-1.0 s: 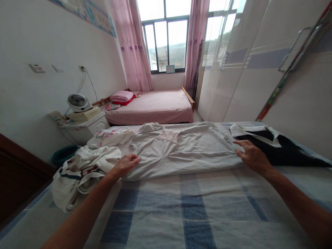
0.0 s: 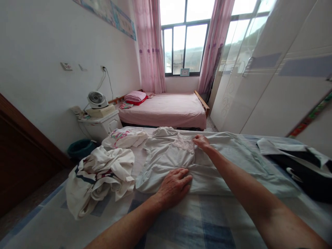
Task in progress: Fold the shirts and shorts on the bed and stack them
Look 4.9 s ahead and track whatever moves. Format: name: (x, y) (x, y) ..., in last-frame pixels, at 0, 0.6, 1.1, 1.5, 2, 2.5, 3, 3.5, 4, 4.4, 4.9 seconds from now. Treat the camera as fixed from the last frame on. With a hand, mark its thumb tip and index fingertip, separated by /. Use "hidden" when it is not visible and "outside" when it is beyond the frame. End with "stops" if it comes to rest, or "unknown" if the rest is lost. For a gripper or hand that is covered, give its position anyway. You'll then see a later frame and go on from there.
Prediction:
pale T-shirt with black script and lace sleeves: (205, 163) (202, 163) (205, 162) (204, 162) (204, 163) (198, 162) (198, 160) (193, 158) (198, 159) (202, 160) (198, 158)
left hand: (188, 186)/(193, 178) (188, 185)/(185, 188) (174, 171)/(175, 165) (175, 174)/(174, 165) (165, 164)/(164, 165) (163, 164)/(160, 166) (169, 165)/(166, 166) (161, 162)/(157, 161) (155, 167)/(151, 163) (150, 171)/(151, 164) (220, 186)/(224, 178)
right hand: (192, 139)/(193, 141) (220, 166)/(217, 165) (220, 160)/(217, 155) (220, 163)/(218, 153) (194, 153)/(194, 154) (243, 162)/(237, 161) (264, 171)/(259, 170) (258, 161)/(256, 160) (271, 169)/(266, 162) (274, 171)/(269, 165) (242, 163)/(237, 163)

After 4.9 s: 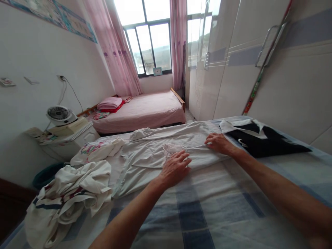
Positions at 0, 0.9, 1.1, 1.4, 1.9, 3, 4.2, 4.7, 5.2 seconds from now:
pale T-shirt with black script and lace sleeves: (174, 150) (171, 153) (175, 150) (176, 149) (173, 154) (175, 158) (172, 159) stops
left hand: (189, 169)/(192, 162) (201, 163)/(199, 155) (201, 163)/(199, 154) (176, 166)/(176, 157) (124, 149)/(124, 149) unknown
right hand: (208, 145)/(205, 146) (217, 140)/(216, 140) (209, 144)/(206, 138) (210, 152)/(207, 144) (211, 152)/(208, 144) (198, 123)/(195, 120) (214, 137)/(203, 136) (217, 131)/(216, 132) (209, 129)/(209, 130)

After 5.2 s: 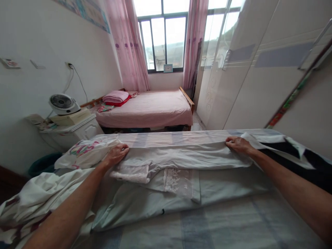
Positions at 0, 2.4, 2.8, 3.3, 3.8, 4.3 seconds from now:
left hand: (129, 148)/(129, 151) (128, 166)/(131, 163) (142, 159)/(141, 150) stops
right hand: (227, 142)/(226, 143) (230, 142)/(230, 139) (230, 141)/(229, 136) (226, 151)/(231, 154) (239, 158)/(239, 163) (190, 153)/(189, 142)

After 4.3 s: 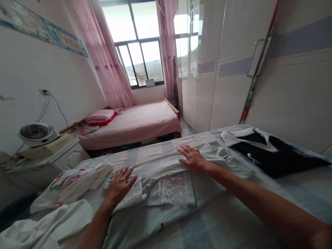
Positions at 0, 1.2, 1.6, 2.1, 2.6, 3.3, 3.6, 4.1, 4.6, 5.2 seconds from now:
pale T-shirt with black script and lace sleeves: (174, 185) (170, 190) (169, 193) (174, 189) (173, 188) (175, 184) (175, 182) (174, 181) (176, 182) (177, 183)
left hand: (135, 177)/(133, 168) (110, 188)/(110, 197) (107, 186)/(113, 173) (113, 188)/(122, 175) (131, 188)/(135, 178) (139, 194)/(138, 181) (139, 194)/(138, 181) (120, 192)/(116, 184) (115, 197)/(112, 209) (129, 193)/(127, 196)
right hand: (181, 159)/(178, 149) (133, 182)/(136, 184) (129, 171)/(132, 170) (141, 179)/(136, 169) (131, 182)/(130, 171) (207, 158)/(207, 150) (212, 156)/(212, 149) (212, 155)/(212, 149) (212, 155)/(211, 149) (203, 156)/(201, 148)

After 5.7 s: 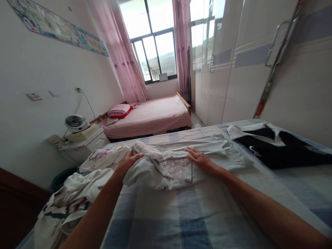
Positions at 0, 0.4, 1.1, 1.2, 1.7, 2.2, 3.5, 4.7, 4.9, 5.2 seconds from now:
pale T-shirt with black script and lace sleeves: (177, 163) (203, 152) (210, 152) (210, 153) (207, 155) (211, 151) (183, 161) (183, 169) stops
left hand: (144, 153)/(142, 150) (204, 126)/(203, 125) (209, 172)/(207, 160) (211, 175)/(208, 162) (188, 156)/(184, 149) (195, 156)/(194, 154) (157, 169)/(160, 176) (152, 148)/(149, 143) (150, 146)/(150, 143) (174, 167)/(174, 155)
right hand: (187, 156)/(184, 150) (227, 136)/(215, 140) (233, 146)/(230, 136) (232, 143)/(230, 134) (216, 148)/(216, 143) (215, 164)/(217, 184) (210, 160)/(207, 159) unknown

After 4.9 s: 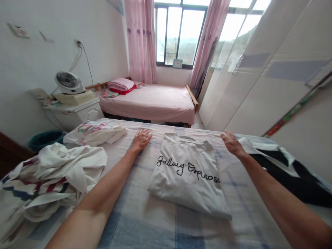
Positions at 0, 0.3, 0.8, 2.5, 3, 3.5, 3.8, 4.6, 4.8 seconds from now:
pale T-shirt with black script and lace sleeves: (188, 173) (188, 173) (192, 174) hidden (303, 166) (291, 169) stops
left hand: (152, 135)/(152, 131) (181, 170)/(182, 154) (169, 206)/(183, 189) (163, 166)/(164, 156) (163, 166)/(164, 156) unknown
right hand: (220, 135)/(220, 131) (195, 165)/(191, 153) (222, 171)/(216, 171) unknown

